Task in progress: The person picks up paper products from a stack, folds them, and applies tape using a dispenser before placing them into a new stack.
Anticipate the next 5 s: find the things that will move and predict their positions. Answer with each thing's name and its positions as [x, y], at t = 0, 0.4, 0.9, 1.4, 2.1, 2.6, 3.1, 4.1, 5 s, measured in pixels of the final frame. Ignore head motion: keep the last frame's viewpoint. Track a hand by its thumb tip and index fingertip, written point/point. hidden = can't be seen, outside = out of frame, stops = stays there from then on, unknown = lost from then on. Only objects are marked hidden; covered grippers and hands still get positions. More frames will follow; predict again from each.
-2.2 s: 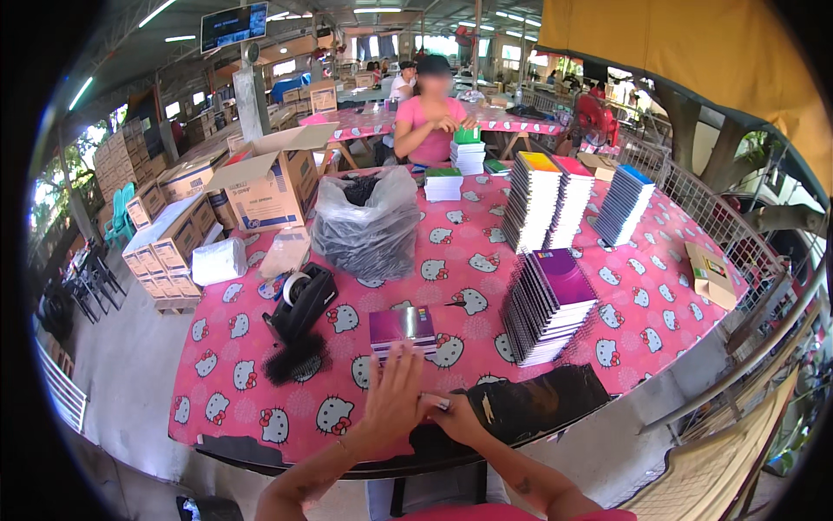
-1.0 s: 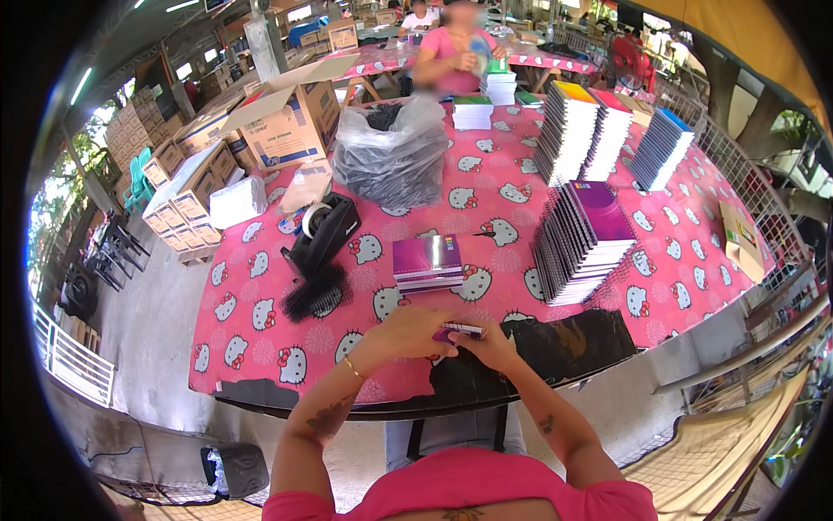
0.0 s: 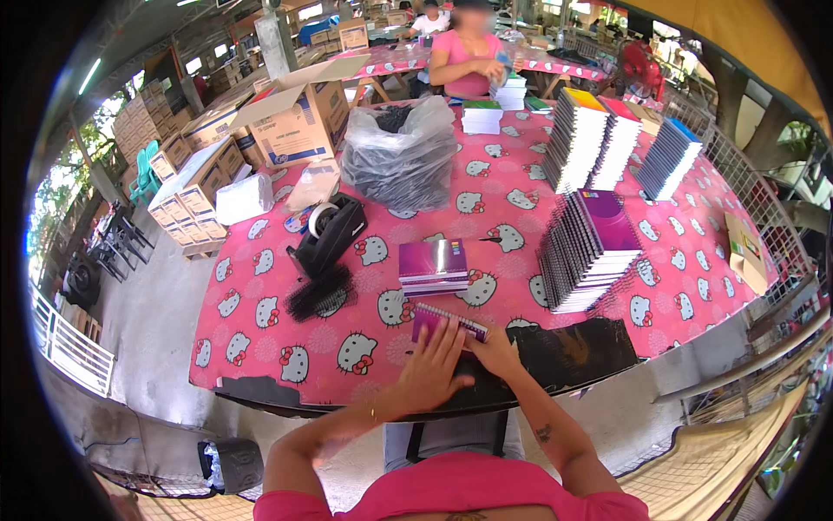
purple notebook: [445, 326] [445, 327] [466, 333] [471, 333] [574, 220] [608, 219] stops
purple notebook: [432, 258] [432, 258] [432, 258] [432, 258] [432, 258] [432, 258] [431, 259] [462, 330] [460, 329]
left hand: [474, 373]/[461, 326] [480, 356]/[468, 309] [474, 334]/[474, 319] [472, 337]/[472, 323] [540, 248]/[560, 228] [575, 225]/[592, 212] [418, 284]/[425, 272] [340, 298]/[338, 292] [409, 323]/[409, 314]
right hand: [460, 336]/[457, 325] [462, 337]/[457, 319] [472, 344]/[468, 323] [488, 332]/[485, 327] [595, 277]/[627, 248] [622, 259]/[640, 230] [540, 323]/[538, 312] [478, 331]/[485, 310] [474, 334]/[468, 318]

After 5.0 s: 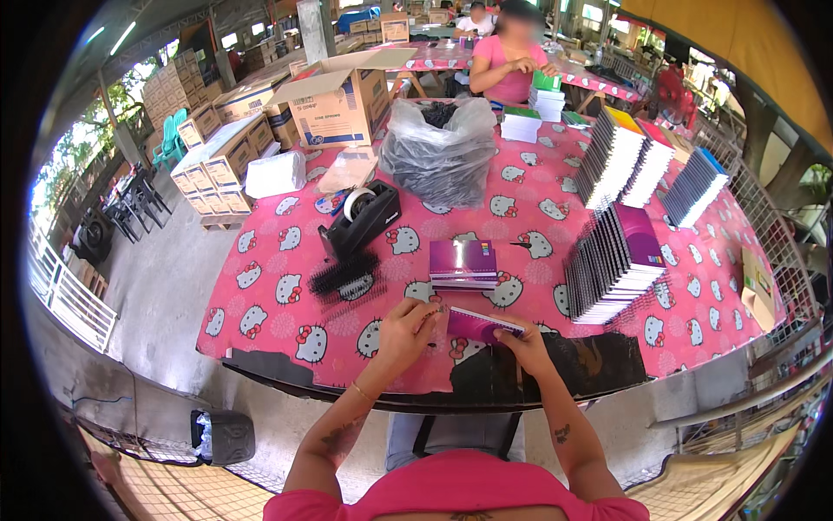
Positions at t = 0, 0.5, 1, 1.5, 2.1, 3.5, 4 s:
black spiral coil: [419, 310] [428, 314] [433, 311] [450, 314] [452, 324] [476, 315] [482, 304]
left hand: [436, 315]/[437, 306] [440, 320]/[442, 310] [445, 319]/[446, 311] [453, 324]/[452, 308] [455, 338]/[443, 304] [479, 332]/[469, 291] [481, 348]/[468, 300]
right hand: [496, 334]/[491, 318] [495, 336]/[491, 320] [495, 334]/[489, 320] [496, 336]/[488, 324] [484, 338]/[479, 323] [474, 329]/[466, 317] [483, 326]/[480, 306]

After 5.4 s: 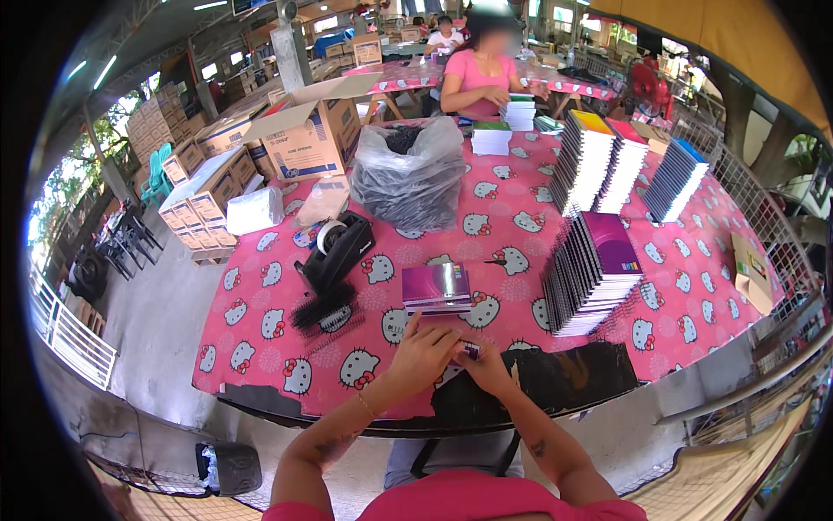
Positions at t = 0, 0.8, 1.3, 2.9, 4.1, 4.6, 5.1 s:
purple notebook: [458, 353] [459, 350] [459, 347] [438, 362] [439, 358] [457, 369] [429, 363]
left hand: [457, 350]/[459, 333] [459, 345]/[456, 330] [460, 346]/[456, 326] [434, 350]/[426, 339] [436, 346]/[435, 336] [454, 368]/[453, 355] [458, 395]/[449, 359]

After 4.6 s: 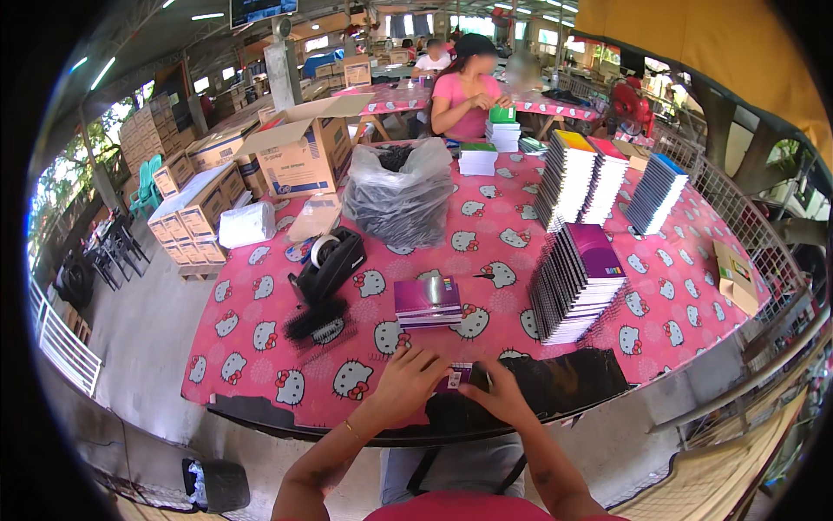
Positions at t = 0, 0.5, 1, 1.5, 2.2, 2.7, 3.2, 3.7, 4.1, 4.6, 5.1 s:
purple notebook: [450, 376] [422, 372] [439, 371] [446, 375] [594, 222] [587, 248] [598, 249] stops
purple notebook: [427, 294] [427, 294] [427, 294] [427, 294] [427, 294] [427, 294] [423, 298] [425, 299] [456, 366] stops
black spiral coil: hidden [424, 361] hidden hidden [618, 212] hidden hidden hidden hidden hidden hidden
left hand: [446, 375]/[446, 363] [451, 403]/[442, 368] [449, 372]/[439, 361] [447, 373]/[438, 362] [580, 226]/[585, 200] [490, 263]/[488, 244] [418, 322]/[423, 308] [414, 307]/[415, 297] [393, 346]/[388, 332] [392, 353]/[393, 343] [410, 357]/[412, 348]
right hand: [466, 384]/[472, 358] [448, 378]/[444, 368] [451, 374]/[449, 358] [461, 369]/[460, 364] [611, 235]/[617, 206] [580, 272]/[595, 241] [520, 333]/[533, 279] [459, 356]/[466, 317] [470, 368]/[478, 349] [458, 374]/[454, 358] [459, 376]/[454, 361]

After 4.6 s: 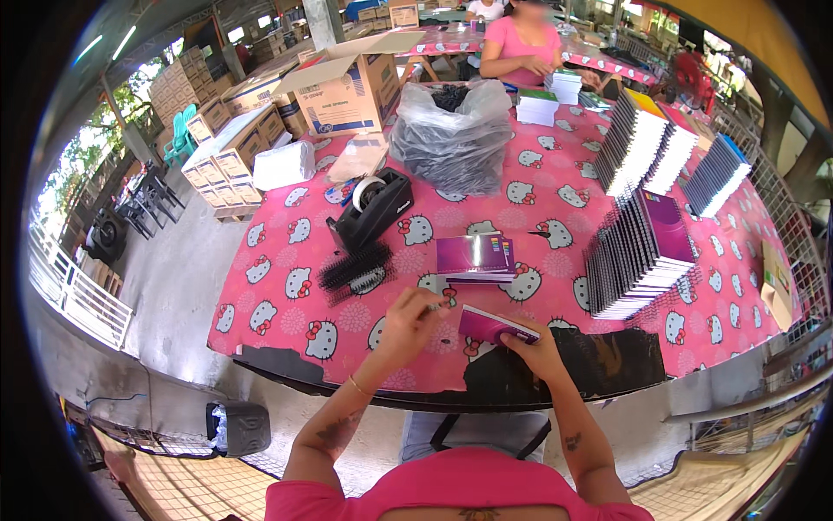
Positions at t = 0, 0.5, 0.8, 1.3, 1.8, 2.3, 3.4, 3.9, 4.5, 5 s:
purple notebook: [496, 328] [496, 332] [496, 333] [503, 325] [505, 329] [501, 328] [505, 326] [507, 329] [532, 311] [660, 222]
black spiral coil: [432, 302] [446, 306] [453, 311] [488, 303] [502, 311] hidden hidden hidden hidden hidden
left hand: [435, 310]/[436, 300] [454, 317]/[456, 307] [459, 317]/[457, 303] [484, 353]/[473, 305] [491, 344]/[475, 290] [500, 359]/[490, 300] [506, 330]/[508, 308] [509, 332]/[510, 317] [522, 304]/[529, 295] [635, 229]/[652, 226]
right hand: [502, 338]/[499, 320] [502, 340]/[499, 324] [503, 340]/[499, 325] [504, 333]/[503, 319] [496, 333]/[493, 319] [488, 340]/[483, 321] [492, 335]/[490, 316] [526, 329]/[522, 322] [557, 313]/[569, 301] [673, 255]/[682, 232]

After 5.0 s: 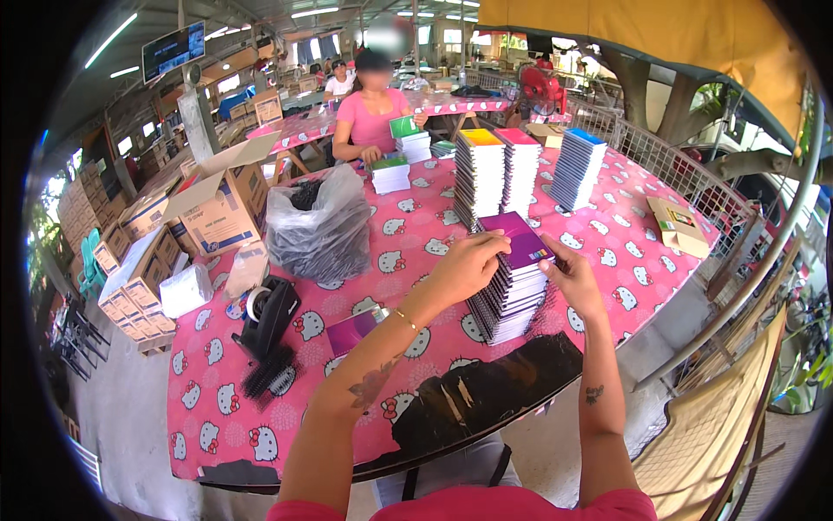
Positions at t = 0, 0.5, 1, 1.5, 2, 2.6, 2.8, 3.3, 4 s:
purple notebook: [351, 332] [361, 329] [402, 373] [410, 368] [414, 374] [409, 377] stops
black spiral coil: hidden hidden hidden hidden hidden [309, 379] [349, 375] [353, 370] [368, 374]
left hand: [493, 255]/[507, 246] [362, 352]/[364, 338] [378, 363]/[383, 351] [383, 378]/[390, 364] [357, 378]/[351, 354] [325, 384]/[323, 371] [363, 384]/[361, 372] [362, 377]/[360, 370] [381, 380]/[373, 359]
right hand: [539, 261]/[545, 237] [544, 346]/[543, 320] [424, 379]/[422, 358] [431, 379]/[428, 352] [426, 375]/[427, 364] [424, 379]/[415, 366] stops

